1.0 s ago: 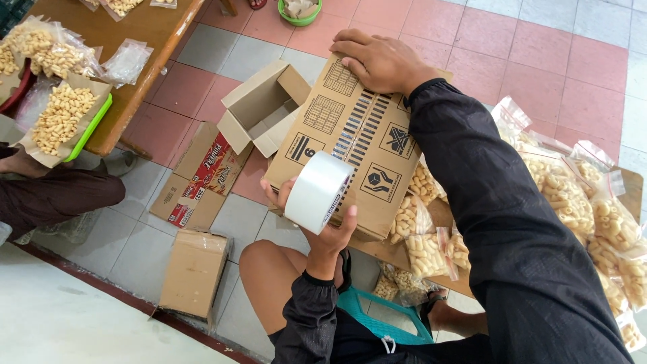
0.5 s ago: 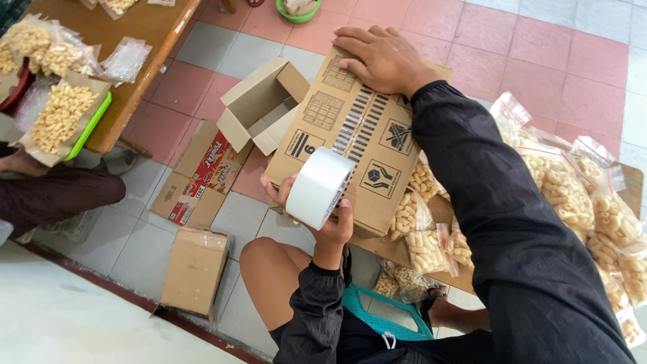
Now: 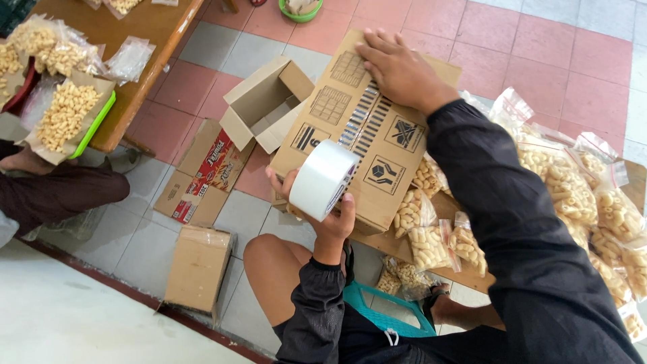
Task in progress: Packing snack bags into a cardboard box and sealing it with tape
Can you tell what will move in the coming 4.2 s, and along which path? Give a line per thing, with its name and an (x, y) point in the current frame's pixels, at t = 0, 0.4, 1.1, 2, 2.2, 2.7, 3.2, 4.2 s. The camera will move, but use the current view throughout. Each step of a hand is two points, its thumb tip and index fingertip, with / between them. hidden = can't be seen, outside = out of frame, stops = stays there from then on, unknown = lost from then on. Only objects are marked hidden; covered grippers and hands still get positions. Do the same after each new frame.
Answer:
roll of clear packing tape: (323, 180) (323, 183) (331, 162) (381, 92) (380, 95) (390, 69) (400, 61) (412, 31)
right hand: (362, 65)/(355, 41) (359, 174)/(341, 106) (347, 156)/(338, 117) (391, 78)/(396, 59) (384, 98)/(387, 58) (396, 50)/(395, 41) (397, 64)/(409, 65) (421, 24)/(409, 28)

